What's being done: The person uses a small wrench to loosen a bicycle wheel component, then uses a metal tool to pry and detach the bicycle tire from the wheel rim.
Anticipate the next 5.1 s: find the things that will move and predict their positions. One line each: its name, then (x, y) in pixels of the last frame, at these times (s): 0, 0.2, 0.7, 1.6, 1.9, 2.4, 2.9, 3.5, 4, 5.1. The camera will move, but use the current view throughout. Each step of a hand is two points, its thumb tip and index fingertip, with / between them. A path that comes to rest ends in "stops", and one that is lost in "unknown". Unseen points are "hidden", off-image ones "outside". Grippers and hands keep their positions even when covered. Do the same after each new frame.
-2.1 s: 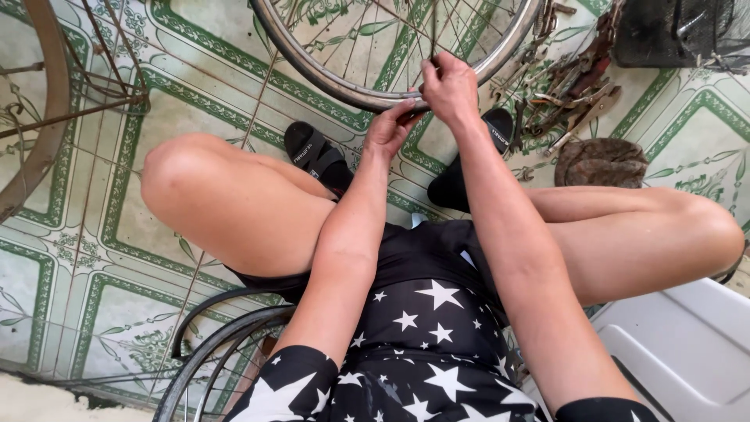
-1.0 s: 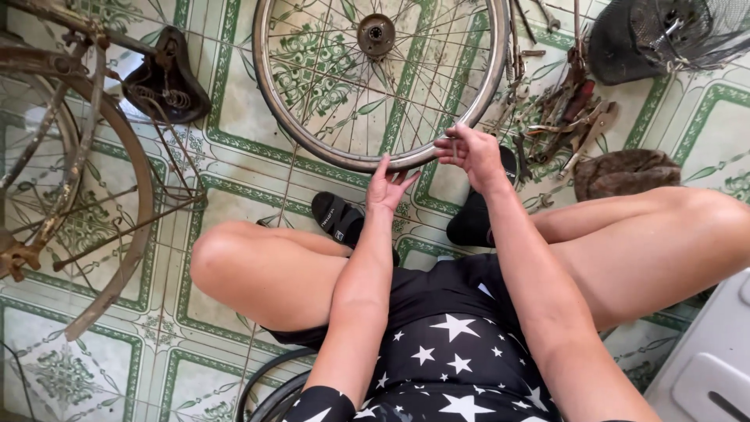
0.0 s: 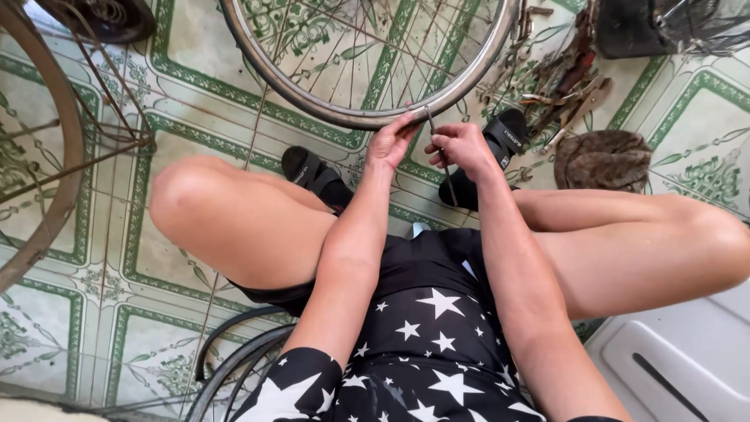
thin metal pry tool: (442, 156) (439, 159) (434, 155) (409, 76) (416, 66) (456, 78) (479, 119) (449, 133) (432, 131) (450, 108)
bicycle wheel with silver rim and tire: (368, 33) (373, 43) (372, 51) (349, 37) (353, 17) (372, 8) (388, 10) (383, 32) (382, 47) (388, 48)
right hand: (436, 137)/(432, 133) (433, 140)/(428, 139) (426, 135)/(422, 133) (407, 74)/(411, 83) (414, 73)/(414, 74) (455, 68)/(449, 75) (464, 113)/(460, 90) (459, 113)/(452, 99) (437, 141)/(434, 132) (440, 104)/(434, 103)

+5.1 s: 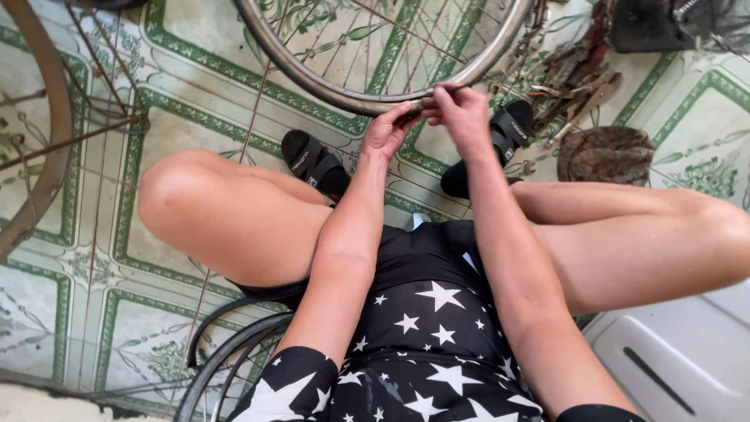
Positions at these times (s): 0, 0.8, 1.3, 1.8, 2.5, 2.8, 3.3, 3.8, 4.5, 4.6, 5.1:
thin metal pry tool: (446, 94) (398, 92) (434, 46) (490, 85) (472, 117) (468, 131) (437, 139) (433, 135) (422, 71) (399, 75) (424, 48)
bicycle wheel with silver rim and tire: (382, 28) outside outside outside outside outside (351, 26) (353, 32) (359, 29) (353, 22) outside
left hand: (404, 105)/(409, 99) (397, 109)/(404, 104) (389, 104)/(404, 102) (377, 89)/(383, 87) (369, 113)/(377, 108) (385, 98)/(386, 90) (400, 97)/(403, 86) (401, 97)/(403, 83) (402, 99)/(406, 88) (398, 98)/(403, 90) (407, 101)/(419, 95)
right hand: (437, 90)/(430, 88) (405, 87)/(407, 88) (422, 65)/(422, 80) (480, 80)/(481, 70) (473, 95)/(466, 81) (465, 107)/(459, 100) (427, 122)/(426, 109) (422, 118)/(421, 106) (417, 70)/(413, 69) (396, 81)/(397, 78) (413, 54)/(417, 57)

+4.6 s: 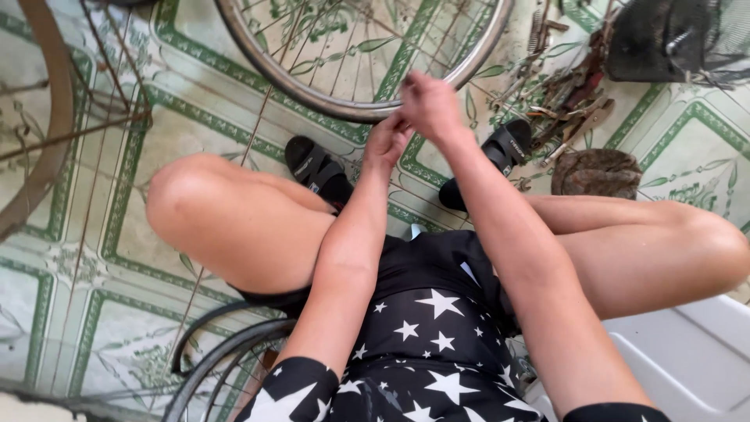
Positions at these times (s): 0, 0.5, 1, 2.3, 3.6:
thin metal pry tool: (408, 84) (433, 61) (459, 42) (433, 150) (429, 79)
bicycle wheel with silver rim and tire: (364, 30) outside outside (369, 39) (376, 47)
left hand: (401, 108)/(407, 101) (410, 111)/(422, 107) (379, 111)/(384, 106) (399, 110)/(399, 96) (402, 112)/(405, 101)
right hand: (404, 90)/(405, 88) (423, 66)/(426, 69) (447, 54)/(442, 63) (430, 132)/(425, 123) (425, 77)/(424, 80)

